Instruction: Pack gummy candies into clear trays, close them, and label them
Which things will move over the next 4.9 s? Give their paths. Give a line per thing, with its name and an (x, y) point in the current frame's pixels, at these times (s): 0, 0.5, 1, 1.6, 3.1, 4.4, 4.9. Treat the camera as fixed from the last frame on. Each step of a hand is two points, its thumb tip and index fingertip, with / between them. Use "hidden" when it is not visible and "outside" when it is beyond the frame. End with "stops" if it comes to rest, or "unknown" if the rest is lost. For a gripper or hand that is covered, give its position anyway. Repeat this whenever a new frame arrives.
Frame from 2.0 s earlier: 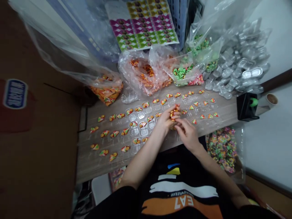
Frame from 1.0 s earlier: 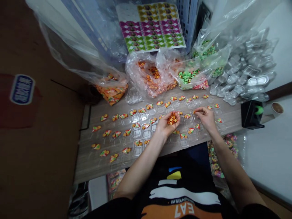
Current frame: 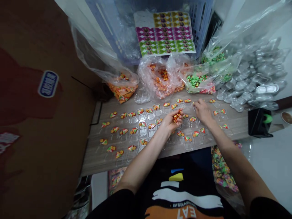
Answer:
handful of orange gummy candies: (177, 117) (181, 115) (185, 113) (185, 111) (199, 120) (200, 118) (202, 117)
left hand: (180, 112)/(182, 108) (182, 111)/(186, 107) (184, 108)/(189, 106) (187, 107)/(190, 102) (203, 113)/(207, 114) (202, 112)/(209, 111) (202, 112)/(210, 111)
right hand: (195, 107)/(192, 107) (192, 109)/(190, 109) (193, 110)/(190, 109) (207, 108)/(209, 107) (204, 115)/(203, 115) (213, 112)/(211, 113) (212, 116)/(209, 116)

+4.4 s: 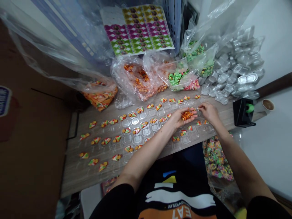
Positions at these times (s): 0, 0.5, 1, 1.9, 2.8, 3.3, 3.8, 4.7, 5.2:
handful of orange gummy candies: (187, 116) (189, 115) (190, 117) (192, 115) (191, 117) (194, 120) (185, 117) (188, 118) (188, 119)
left hand: (188, 109)/(195, 108) (188, 109)/(196, 108) (191, 113)/(197, 109) (193, 109)/(200, 108) (192, 112)/(199, 109) (194, 114)/(203, 113) (187, 112)/(193, 109) (188, 112)/(196, 111) (189, 113)/(197, 112)
right hand: (200, 108)/(198, 109) (198, 113)/(195, 113) (210, 107)/(211, 106) (202, 110)/(201, 110) (216, 119)/(216, 121) (201, 120)/(199, 119) (205, 120)/(203, 121) (206, 120)/(203, 120) (211, 121)/(207, 120)

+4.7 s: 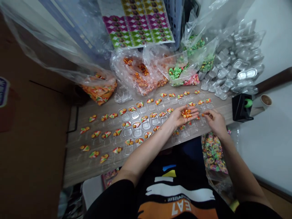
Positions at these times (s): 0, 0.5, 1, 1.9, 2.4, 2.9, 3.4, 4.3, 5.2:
handful of orange gummy candies: (187, 113) (187, 114) (186, 114) (188, 115) (176, 108) (173, 109) (180, 116) (170, 117) hidden
left hand: (187, 107)/(195, 106) (188, 108)/(196, 107) (188, 108)/(195, 107) (188, 108)/(194, 107) (176, 102)/(182, 99) (172, 102)/(178, 99) (181, 111)/(186, 108) (171, 111)/(176, 107) (133, 50)/(139, 55)
right hand: (204, 115)/(201, 115) (209, 115)/(206, 115) (205, 114)/(203, 116) (194, 113)/(190, 112) (195, 116)/(197, 117) (195, 118)/(194, 120) (189, 117)/(187, 115) (191, 123)/(190, 125) (204, 121)/(204, 121)

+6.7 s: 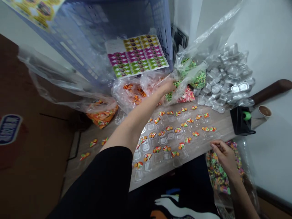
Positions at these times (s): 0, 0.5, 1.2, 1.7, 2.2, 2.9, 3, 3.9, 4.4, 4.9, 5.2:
handful of green gummy candies: hidden (167, 89) (172, 96) (174, 114) (171, 126) (176, 124) (176, 124) (173, 123) (169, 124) (172, 125) (167, 125)
single green gummy candy: hidden hidden hidden (198, 102) (205, 108) hidden hidden hidden hidden hidden hidden
left hand: (177, 90)/(178, 87) (170, 91)/(168, 87) (178, 104)/(178, 97) (181, 115)/(180, 107) (178, 124)/(175, 119) (183, 122)/(179, 118) (183, 121)/(180, 118) (181, 119)/(176, 118) (175, 119)/(172, 119) (180, 118)/(178, 116) (174, 120)/(174, 115)
right hand: (212, 144)/(211, 145) (202, 136)/(200, 136) (178, 93)/(180, 88) (197, 104)/(199, 101) (204, 108)/(207, 108) (200, 110)/(198, 110) (200, 111)/(198, 111) (190, 109)/(193, 110) (189, 112)/(189, 112) (176, 116)/(177, 115) (181, 112)/(185, 113)

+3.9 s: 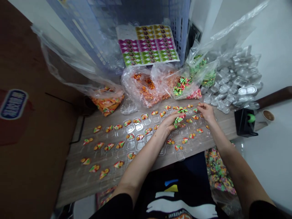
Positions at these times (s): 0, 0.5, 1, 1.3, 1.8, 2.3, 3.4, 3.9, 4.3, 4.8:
handful of green gummy candies: (180, 117) (176, 118) (178, 119) (173, 119) (168, 119) (171, 122) (159, 123) (154, 123) (147, 124) (147, 125)
left hand: (188, 114)/(182, 113) (183, 114)/(178, 113) (187, 113)/(185, 111) (181, 115)/(181, 110) (176, 114)/(176, 110) (177, 121)/(178, 116) (163, 117)/(163, 116) (156, 117)/(160, 113) (148, 117)/(153, 112) (149, 118)/(153, 113)
right hand: (196, 106)/(199, 108) (194, 109)/(194, 109) (183, 111)/(183, 110) (188, 108)/(191, 109) (187, 111)/(188, 114) (175, 110)/(177, 110) (163, 116)/(167, 116) (168, 112)/(173, 109) (172, 111)/(173, 111) (172, 110)/(173, 111)

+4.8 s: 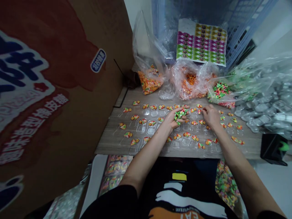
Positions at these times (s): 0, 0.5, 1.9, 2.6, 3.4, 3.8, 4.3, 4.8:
handful of green gummy candies: (181, 114) (183, 118) (173, 114) (170, 112) (170, 112) (172, 115) (170, 113) (170, 113)
left hand: (184, 109)/(189, 106) (187, 110)/(190, 110) (175, 107)/(180, 105) (171, 105)/(177, 102) (171, 105)/(177, 102) (174, 104)/(179, 105) (171, 106)/(176, 104) (170, 106)/(176, 103)
right hand: (203, 110)/(202, 111) (188, 111)/(189, 113) (188, 108)/(192, 109) (189, 112)/(190, 114) (188, 111)/(187, 112) (177, 112)/(176, 111) (176, 105)/(176, 107) (182, 102)/(185, 104)

